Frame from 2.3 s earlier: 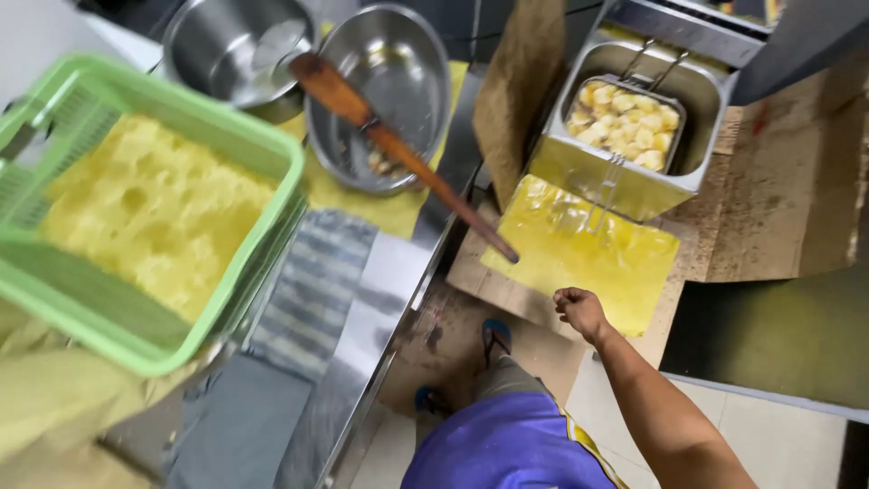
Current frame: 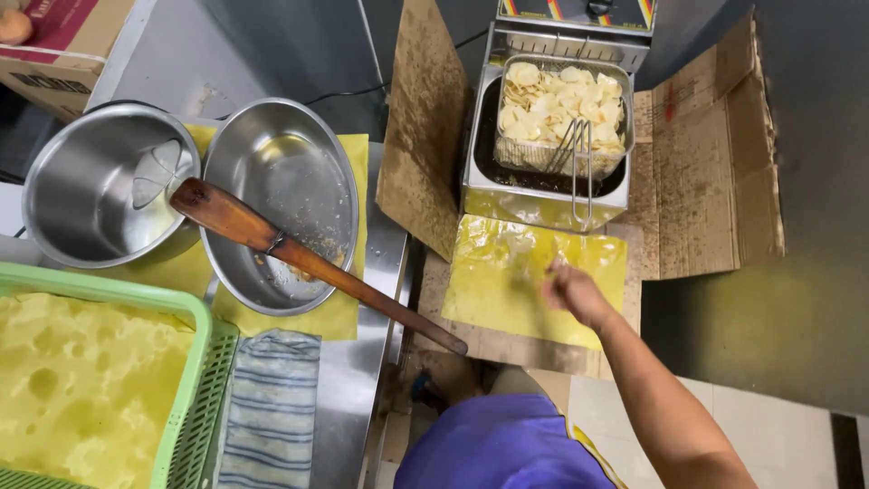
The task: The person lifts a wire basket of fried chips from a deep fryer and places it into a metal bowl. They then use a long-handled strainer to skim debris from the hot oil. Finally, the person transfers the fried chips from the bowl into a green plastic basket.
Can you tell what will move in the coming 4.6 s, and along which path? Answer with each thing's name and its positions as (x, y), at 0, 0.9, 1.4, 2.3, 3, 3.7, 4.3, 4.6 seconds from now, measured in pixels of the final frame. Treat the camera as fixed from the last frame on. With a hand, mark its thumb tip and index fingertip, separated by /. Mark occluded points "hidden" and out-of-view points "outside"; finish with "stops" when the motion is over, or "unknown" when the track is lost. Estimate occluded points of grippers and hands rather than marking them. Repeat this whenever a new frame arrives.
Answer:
wire fryer basket of chips: (562, 118) (562, 118) (562, 118) (544, 116) (556, 104) stops
mesh strainer with long wooden handle: (274, 242) (274, 242) (277, 231) (762, 281) (700, 245) (643, 172) (650, 203) (691, 178)
right hand: (565, 263)/(551, 275) (517, 330)/(514, 319) (391, 340)/(397, 339) (765, 477)/(763, 436) (844, 414)/(809, 364) (814, 205)/(766, 197) (837, 305)/(781, 287) (823, 305)/(783, 274)

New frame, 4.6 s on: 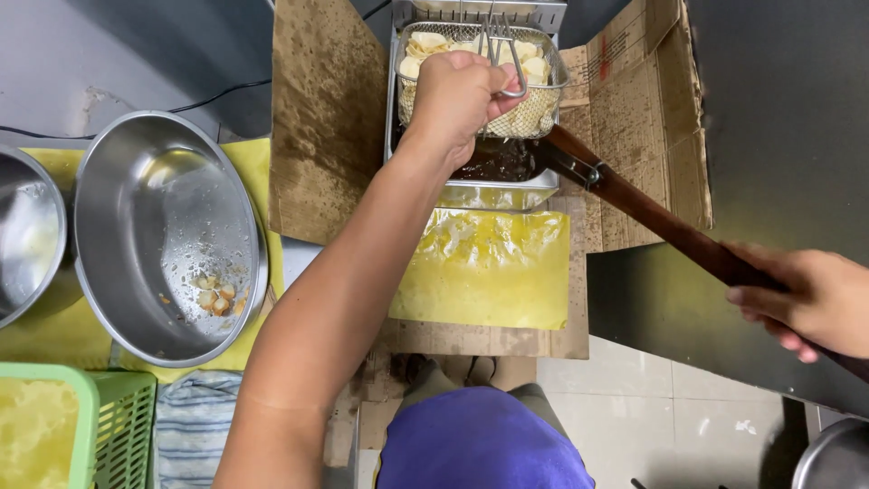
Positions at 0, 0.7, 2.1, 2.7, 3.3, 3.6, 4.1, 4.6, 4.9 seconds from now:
mesh strainer with long wooden handle: (596, 175) (587, 155) (547, 176) (572, 192) (585, 149) (598, 143) (587, 178) (552, 186) (560, 215)
left hand: (514, 78)/(504, 68) (510, 74)/(506, 72) (505, 64)/(494, 62) (504, 73)/(492, 66) (496, 82)/(488, 73) (496, 81)/(491, 74) (493, 81)/(487, 74) (497, 75)/(490, 72) (497, 77)/(490, 68)
right hand: (737, 296)/(701, 262) (762, 167)/(789, 158) (644, 242)/(683, 248) (693, 277)/(729, 284) (757, 218)/(745, 192) (755, 231)/(754, 185) (733, 231)/(771, 226) (677, 247)/(696, 231) (689, 306)/(693, 298)

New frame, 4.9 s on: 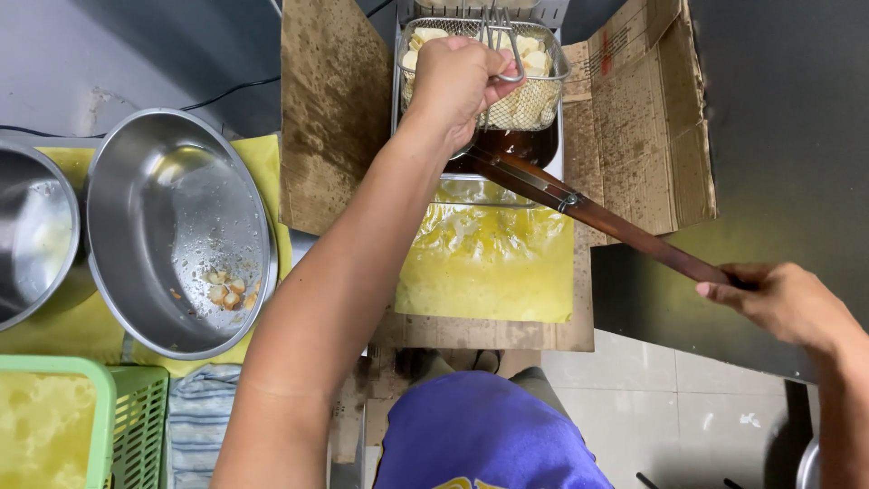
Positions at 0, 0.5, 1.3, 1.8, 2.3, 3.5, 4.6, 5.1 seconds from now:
wire fryer basket of chips: (483, 73) (485, 77) (486, 84) (483, 81) outside (481, 55) (473, 61) (474, 70)
mesh strainer with long wooden handle: (569, 204) (604, 162) (592, 231) (578, 270) hidden (567, 256) stops
left hand: (510, 63)/(503, 54) (507, 69)/(502, 62) (503, 100)/(500, 88) (488, 150)/(491, 152) (479, 154)/(487, 168) (490, 157)/(493, 172) (480, 190)/(484, 206) (479, 184)/(482, 195)
right hand: (700, 289)/(703, 282) (729, 243)/(750, 232) (713, 336)/(726, 323) (643, 431)/(650, 428) unknown

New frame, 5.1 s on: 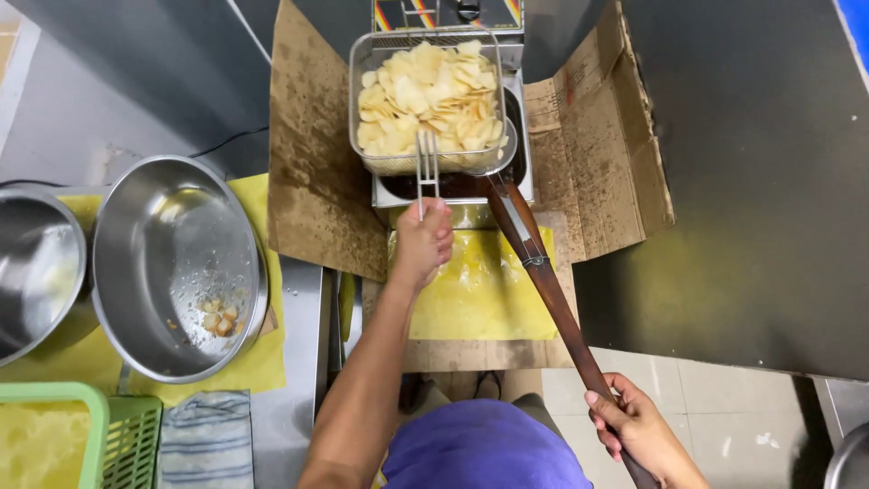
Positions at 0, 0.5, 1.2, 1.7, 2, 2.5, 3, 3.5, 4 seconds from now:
wire fryer basket of chips: (428, 103) (397, 95) (408, 109) (399, 62) (401, 63) (390, 64) (389, 64) (403, 87) (399, 123)
mesh strainer with long wooden handle: (535, 261) (592, 228) (598, 210) (567, 219) (567, 200) (542, 182) (536, 199) (563, 213) (611, 195)
left hand: (443, 202)/(446, 211) (418, 207)/(420, 222) (429, 199)/(431, 215) (392, 163)/(396, 181) (397, 157)/(399, 178) (404, 160)/(406, 180) (405, 162)/(406, 181) (409, 182)/(410, 198) (417, 207)/(417, 221)
right hand: (587, 393)/(593, 398) (637, 396)/(638, 383) (625, 387)/(631, 379) (620, 368)/(628, 357) (641, 335)/(648, 324) (628, 261)/(636, 268) (644, 269)/(651, 282) (674, 333)/(679, 355) (719, 377)/(698, 341)

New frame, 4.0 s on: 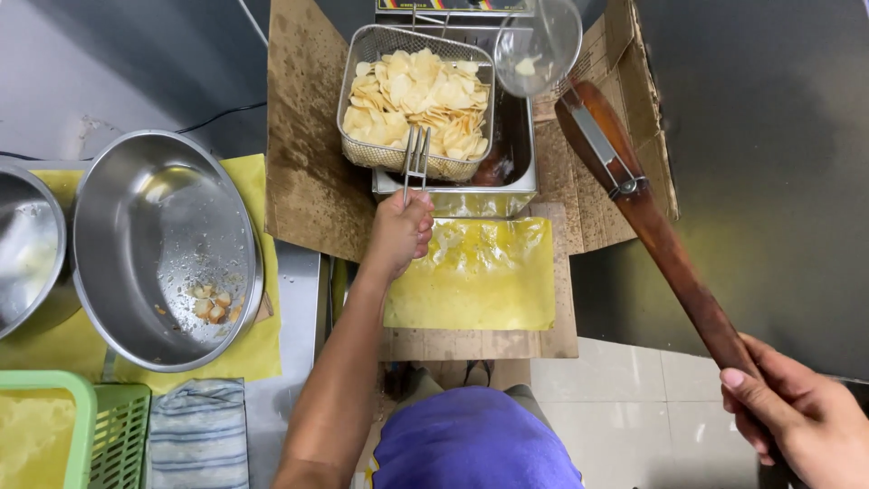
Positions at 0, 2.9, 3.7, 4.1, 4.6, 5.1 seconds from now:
wire fryer basket of chips: (417, 105) outside outside stops
mesh strainer with long wooden handle: (627, 189) hidden (518, 222) (532, 233) (556, 165) (506, 178)
left hand: (426, 194)/(426, 209) outside (130, 322)/(99, 313) (319, 379)/(318, 366) (235, 404)/(231, 421) (238, 401)/(231, 423)

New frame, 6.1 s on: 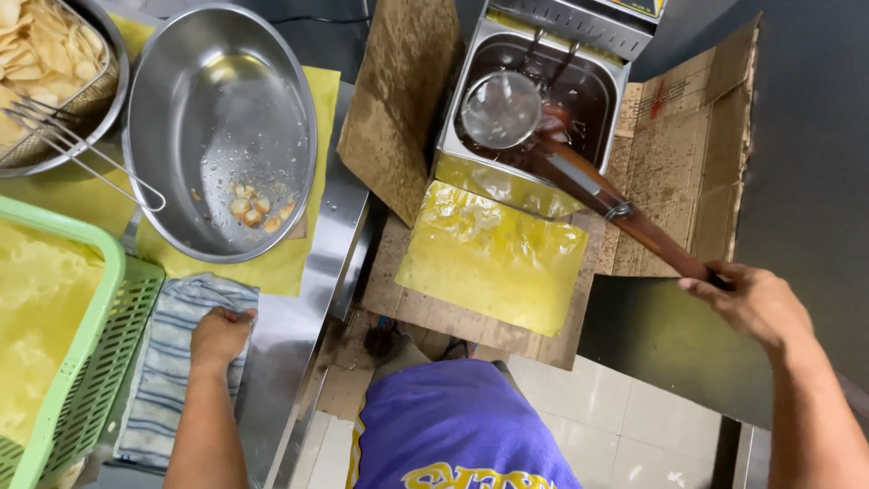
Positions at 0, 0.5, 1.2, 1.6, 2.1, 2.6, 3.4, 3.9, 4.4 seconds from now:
mesh strainer with long wooden handle: (618, 211) (652, 170) (584, 187) (581, 189) (654, 191) (635, 186) (616, 195) (685, 177) (650, 173)
right hand: (682, 282)/(699, 269) (738, 224)/(742, 229) (624, 231)/(637, 228) (605, 233)/(627, 228) (689, 239)/(715, 236) (681, 210)/(711, 220) (663, 235)/(678, 221) (719, 231)/(750, 229) (701, 201)/(716, 204)

